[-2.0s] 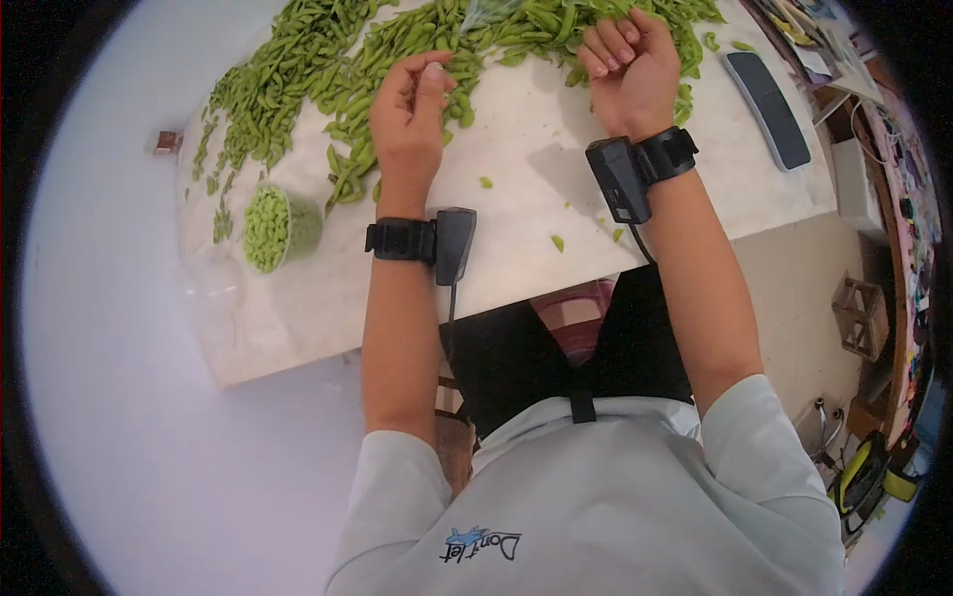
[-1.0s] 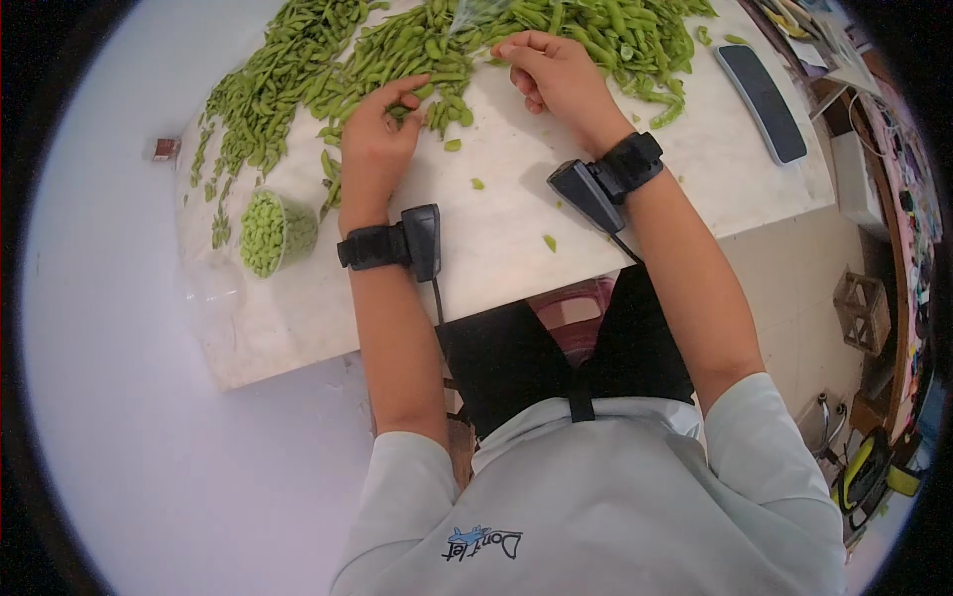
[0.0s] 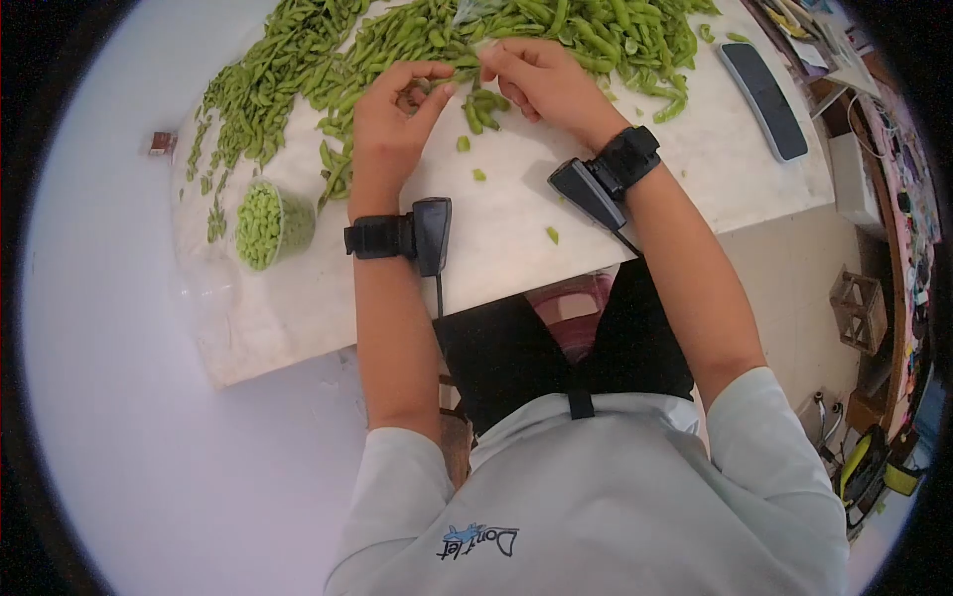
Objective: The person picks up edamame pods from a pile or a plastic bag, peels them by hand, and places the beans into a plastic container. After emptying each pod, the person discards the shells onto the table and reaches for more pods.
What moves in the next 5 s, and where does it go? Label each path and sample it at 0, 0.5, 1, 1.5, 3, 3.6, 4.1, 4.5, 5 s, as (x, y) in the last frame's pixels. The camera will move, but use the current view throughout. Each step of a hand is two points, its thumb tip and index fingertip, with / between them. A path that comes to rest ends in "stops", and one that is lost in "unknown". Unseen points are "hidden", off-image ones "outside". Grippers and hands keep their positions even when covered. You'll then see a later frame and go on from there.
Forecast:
green edamame pod: (445, 80) (460, 74) (463, 81) (488, 64) (460, 65) (467, 64) (477, 64) (477, 68) (472, 78)
left hand: (450, 91)/(446, 75) (451, 79)/(446, 54) (470, 88)/(468, 72) (478, 77)/(475, 60) (448, 68)/(454, 69) (455, 66)/(461, 62) (463, 65)/(473, 65) (463, 71)/(475, 71) (452, 67)/(468, 69)
right hand: (481, 59)/(486, 83) (475, 81)/(487, 85) (485, 77)/(494, 102) (498, 52)/(526, 73) (463, 74)/(470, 110) (470, 74)/(480, 97) (482, 66)/(489, 104) (487, 68)/(498, 110) (477, 71)/(482, 97)

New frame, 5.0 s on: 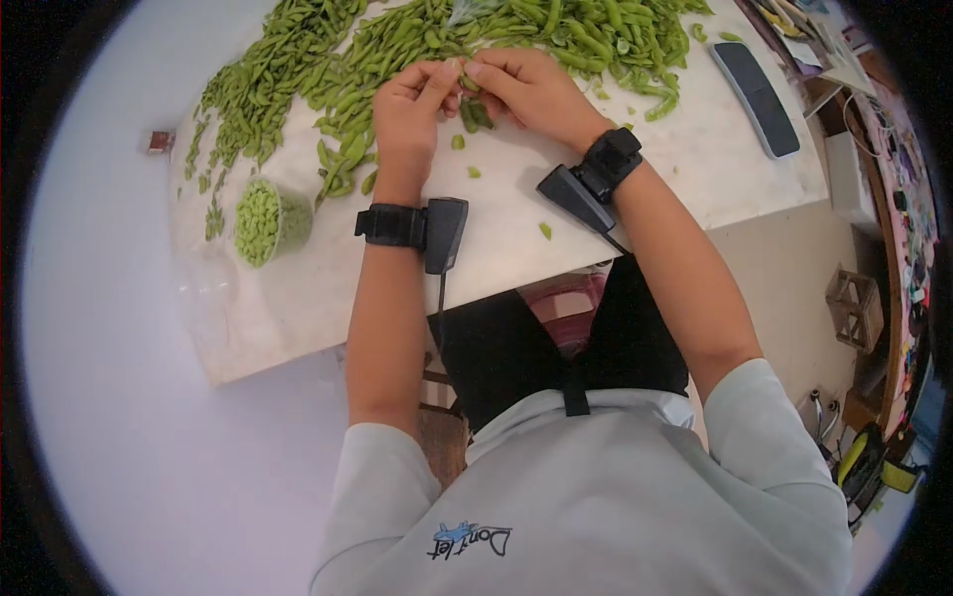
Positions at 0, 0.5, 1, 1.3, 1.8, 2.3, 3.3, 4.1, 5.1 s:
green edamame pod: (466, 77) (471, 71) (456, 67) (473, 55) (468, 62) (472, 71) stops
left hand: (446, 67)/(462, 69) (459, 70)/(470, 58) (469, 75)/(468, 58) (466, 70)/(468, 56) (460, 75)/(452, 63) (473, 86)/(463, 75) stops
right hand: (470, 72)/(476, 96) (481, 61)/(495, 78) (473, 63)/(480, 80) (483, 61)/(488, 73) (477, 57)/(478, 72) (476, 70)/(489, 85) (480, 63)/(501, 86) (480, 61)/(492, 84) (478, 64)/(491, 92)

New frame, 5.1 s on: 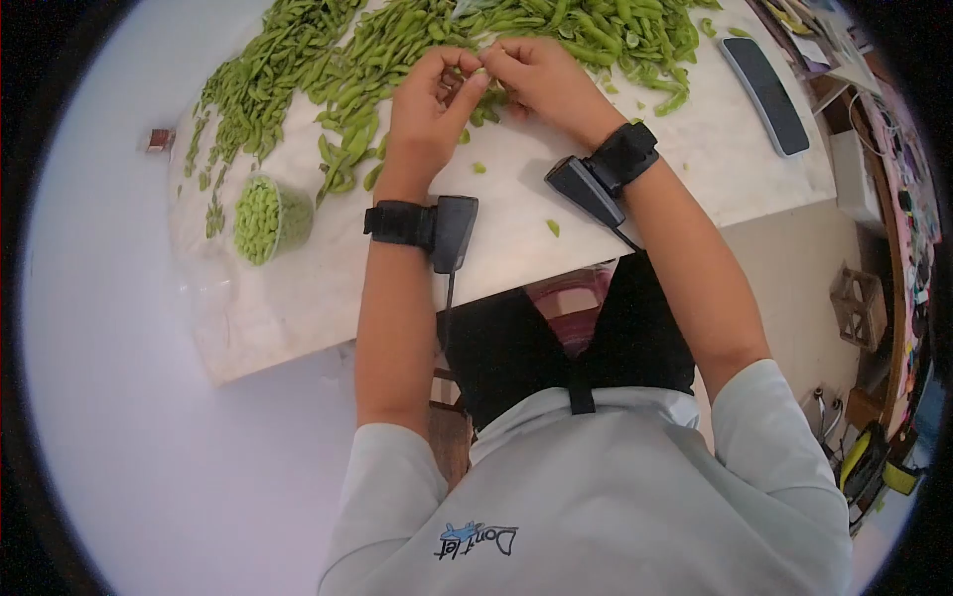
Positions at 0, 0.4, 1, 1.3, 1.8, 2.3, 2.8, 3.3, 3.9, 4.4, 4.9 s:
green edamame pod: (484, 66) (487, 47) (485, 52) (487, 46) (480, 61) (474, 61) hidden hidden hidden hidden hidden
left hand: (482, 80)/(476, 67) (435, 56)/(424, 49) (252, 266)/(245, 267) (229, 263)/(228, 250) (471, 74)/(471, 51) (442, 83)/(440, 77) (223, 243)/(215, 246) (219, 269)/(231, 262) (435, 75)/(425, 55) (439, 75)/(434, 57) (447, 29)/(437, 16)
right hand: (485, 56)/(498, 85) (489, 45)/(505, 75) (489, 49)/(501, 77) (492, 46)/(500, 76) (481, 62)/(498, 95) (477, 67)/(480, 102) (516, 27)/(495, 30) (515, 36)/(492, 38) (531, 17)/(537, 55) (501, 34)/(489, 43) (506, 30)/(497, 41)

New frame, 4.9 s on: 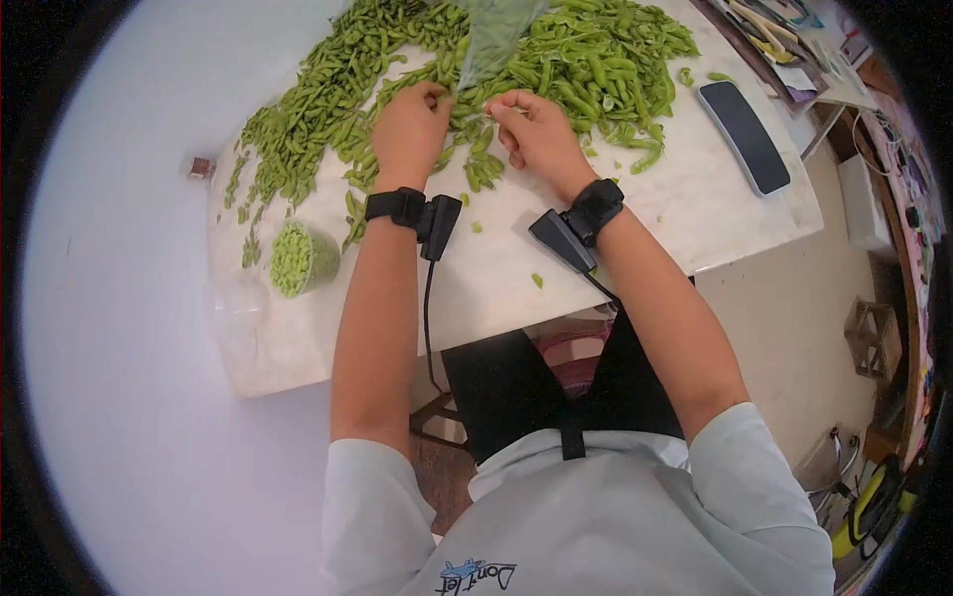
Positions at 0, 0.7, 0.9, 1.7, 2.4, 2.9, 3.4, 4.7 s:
green edamame pod: (445, 100) (466, 113) (477, 111) (470, 110) (473, 118) stops
left hand: (449, 104)/(441, 91) (476, 127)/(459, 108) (480, 115)/(470, 94) (459, 115)/(467, 104) (465, 130)/(469, 118) stops
right hand: (493, 108)/(488, 116) (484, 112)/(479, 117) (492, 103)/(487, 116) (485, 114)/(480, 133) (474, 129)/(485, 152) (479, 122)/(495, 151) (475, 126)/(492, 154) (476, 126)/(487, 152)

